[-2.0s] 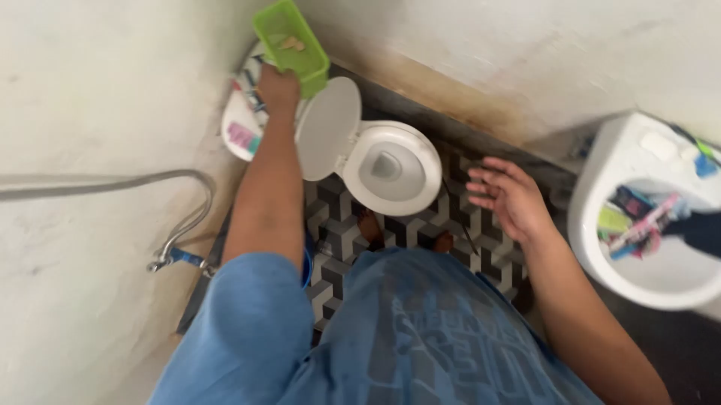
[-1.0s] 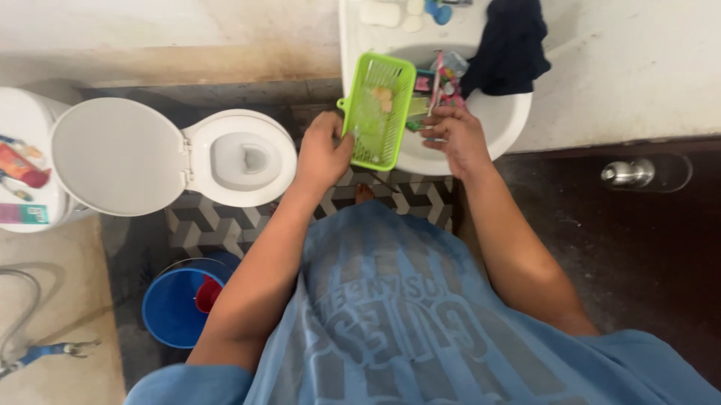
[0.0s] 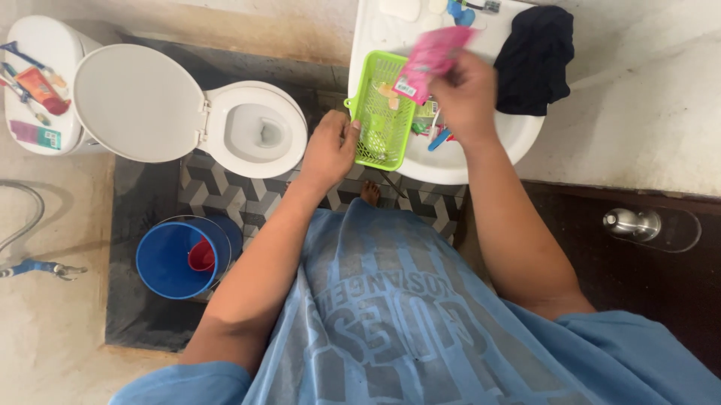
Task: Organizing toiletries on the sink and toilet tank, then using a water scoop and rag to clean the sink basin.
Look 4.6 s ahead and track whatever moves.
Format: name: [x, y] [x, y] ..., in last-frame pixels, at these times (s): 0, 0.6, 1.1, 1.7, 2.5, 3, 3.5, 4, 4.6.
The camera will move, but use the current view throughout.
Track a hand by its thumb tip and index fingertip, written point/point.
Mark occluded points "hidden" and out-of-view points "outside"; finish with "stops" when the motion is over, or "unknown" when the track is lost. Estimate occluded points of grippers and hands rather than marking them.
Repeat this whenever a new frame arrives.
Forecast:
green plastic basket: [384, 110] [386, 115] [383, 117] [379, 119] [378, 117] [378, 118] [378, 119] [388, 128] [382, 123]
pink sachet strip: [431, 62] [397, 69] [392, 70] [389, 71] [392, 65] [395, 90] [395, 90] [401, 97] [380, 83]
pink and white toothbrush: [439, 107] [439, 107] [448, 94] [423, 89] [374, 77] [369, 86] [369, 85] [376, 95] [366, 90]
teal disposable razor: hidden hidden hidden hidden hidden hidden [428, 91] [434, 89] [396, 91]
green and black toothbrush: [471, 4] [471, 4] [471, 4] [471, 4] [471, 4] [471, 4] [471, 4] [471, 4] outside
left hand: [356, 122]/[344, 133] [356, 125]/[343, 136] [351, 127]/[339, 138] [347, 127]/[336, 137] [347, 125]/[336, 136] [349, 125]/[339, 136] [351, 130]/[337, 142] [360, 138]/[347, 147] [351, 134]/[345, 142]
right hand: [429, 75]/[434, 63] [425, 44]/[428, 29] [449, 83]/[457, 83] [430, 128]/[418, 113] [417, 69]/[409, 58] [433, 87]/[434, 84] [435, 98]/[434, 89] [449, 78]/[452, 77] [486, 19]/[483, 2]

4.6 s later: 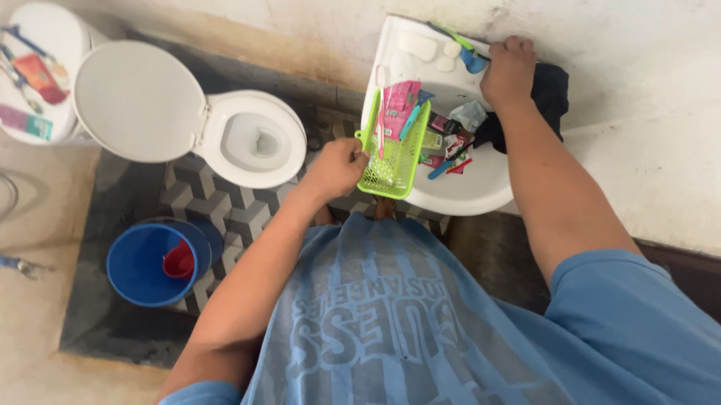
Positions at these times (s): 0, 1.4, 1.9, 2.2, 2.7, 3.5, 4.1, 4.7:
green plastic basket: [395, 144] [388, 137] [387, 136] [387, 136] [385, 134] [383, 135] [369, 126] [356, 117]
pink sachet strip: [399, 108] [386, 113] [386, 110] [384, 110] [384, 107] [380, 93] [365, 81] [342, 77]
pink and white toothbrush: [382, 113] [373, 109] [371, 104] [372, 104] [371, 102] [361, 94] [345, 94] [323, 88]
teal disposable razor: [412, 117] [407, 109] [408, 109] [407, 107] [405, 107] [403, 103] [386, 92] [367, 84]
green and black toothbrush: [462, 42] [400, 111] [400, 110] [400, 109] [394, 117] [414, 78] [391, 66] [366, 53]
clear bottle with yellow-green label: [433, 141] [437, 99] [476, 58] [523, 31] [467, 40] [378, 138] [369, 126] [347, 120]
black tube: [444, 124] [444, 124] [444, 124] [444, 124] [444, 124] [427, 105] [383, 137] [362, 126]
bunch of toothpaste packs and blue toothbrush: [446, 161] [446, 161] [446, 161] [446, 161] [446, 161] [446, 161] [446, 161] [422, 141]
left hand: [366, 151]/[358, 158] [361, 149]/[354, 155] [361, 149]/[353, 157] [360, 150]/[353, 157] [359, 149]/[352, 156] [357, 153]/[349, 161] [352, 148]/[340, 156] [341, 148]/[330, 158]
right hand: [493, 65]/[492, 50] [436, 118]/[446, 101] [490, 79]/[482, 53] [530, 36]/[548, 3] [514, 23]/outside [442, 112]/[443, 105] [446, 119]/[446, 92] [438, 148]/[430, 130]

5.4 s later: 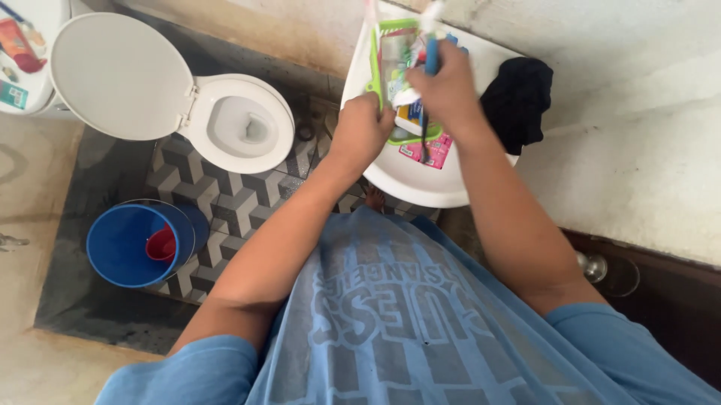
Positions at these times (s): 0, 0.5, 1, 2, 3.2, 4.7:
green plastic basket: [406, 81] [400, 85] [390, 84] [350, 95] outside outside
pink and white toothbrush: [374, 23] [373, 24] [352, 37] [305, 56] outside outside
green and black toothbrush: [397, 28] [429, 7] [403, 9] [350, 13] outside hidden
bunch of toothpaste packs and blue toothbrush: [415, 73] [410, 56] [388, 66] [332, 89] outside outside
pink sachet strip: [427, 150] [427, 150] [427, 150] [443, 118] outside outside
left hand: [391, 111]/[376, 118] [394, 111]/[380, 119] [379, 110]/[367, 122] [340, 127]/[331, 137] [27, 112]/[28, 112] outside
right hand: [413, 71]/[420, 58] [415, 88]/[418, 55] [417, 117]/[418, 88] [443, 122]/[445, 121] [1, 58]/outside outside

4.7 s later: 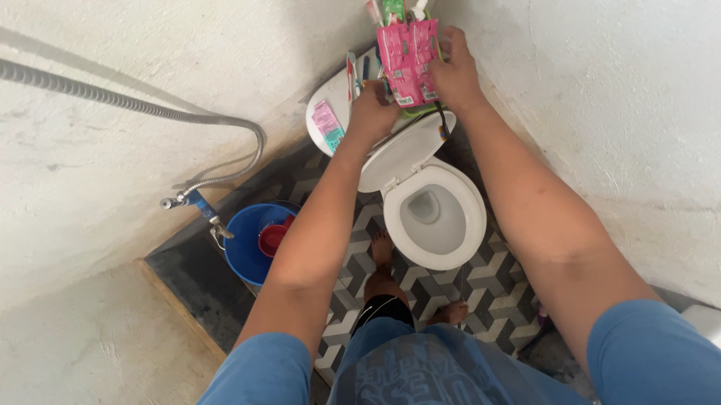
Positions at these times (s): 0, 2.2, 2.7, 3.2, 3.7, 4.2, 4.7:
green plastic basket: [412, 73] [442, 118] stops
white and blue soap pieces: hidden hidden [668, 372] [693, 358] [675, 360] [655, 362] [519, 256]

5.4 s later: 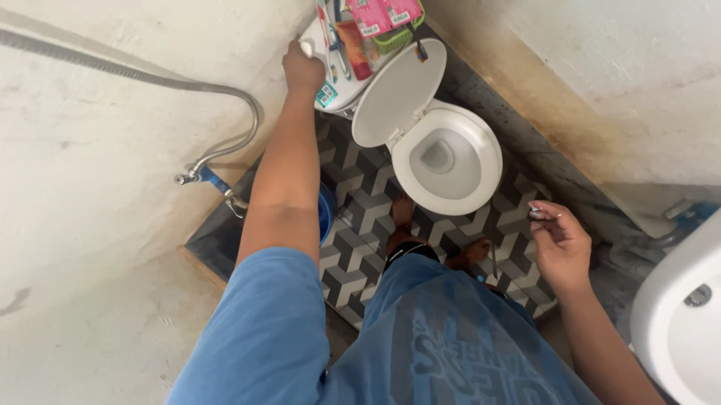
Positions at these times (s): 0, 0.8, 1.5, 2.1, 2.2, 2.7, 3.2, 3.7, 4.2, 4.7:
white and blue soap pieces: [306, 48] [312, 64] [307, 64] [295, 72] [295, 72] [295, 72] hidden hidden hidden hidden
metal faucet lever: [235, 205] [235, 205] [235, 205] [235, 205] [235, 205] [235, 205] [235, 205] [263, 262] [223, 293] [223, 293]
left hand: [313, 56]/[304, 45] [303, 57]/[291, 51] [289, 60]/[280, 54] [250, 106]/[235, 95] [246, 141]/[233, 133] [416, 232]/[409, 226] [351, 292]/[346, 287] [301, 258]/[304, 247] [312, 200]/[315, 196] [301, 195]/[302, 187]
right hand: [536, 223]/[536, 206] [538, 217]/[539, 200] [542, 220]/[544, 203] [575, 243]/[576, 226] [593, 248]/[592, 232] [594, 226]/[593, 228] [464, 235]/[462, 234] [275, 241]/[278, 231] [312, 217]/[306, 217] [306, 196]/[308, 201]

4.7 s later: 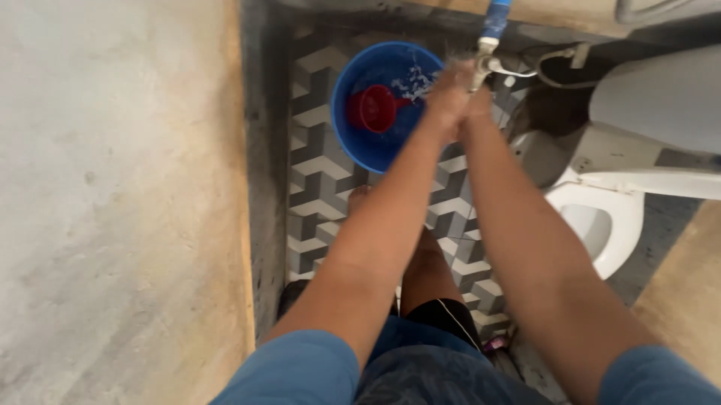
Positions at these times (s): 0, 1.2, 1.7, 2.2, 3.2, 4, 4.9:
red water scoop: [373, 109] [373, 109] [327, 138] [359, 112] [472, 226] [489, 316] [641, 260]
left hand: [458, 70]/[464, 65] [328, 111]/[333, 120] [334, 149]/[339, 148] [343, 152]/[333, 142] [401, 170]/[403, 180] [315, 144]/[317, 144] [376, 240]/[378, 235]
right hand: [453, 78]/[440, 84] [393, 107]/[389, 103] [347, 141]/[347, 138] [366, 137]/[375, 127] [456, 297]/[454, 293] outside [562, 329]/[587, 310]

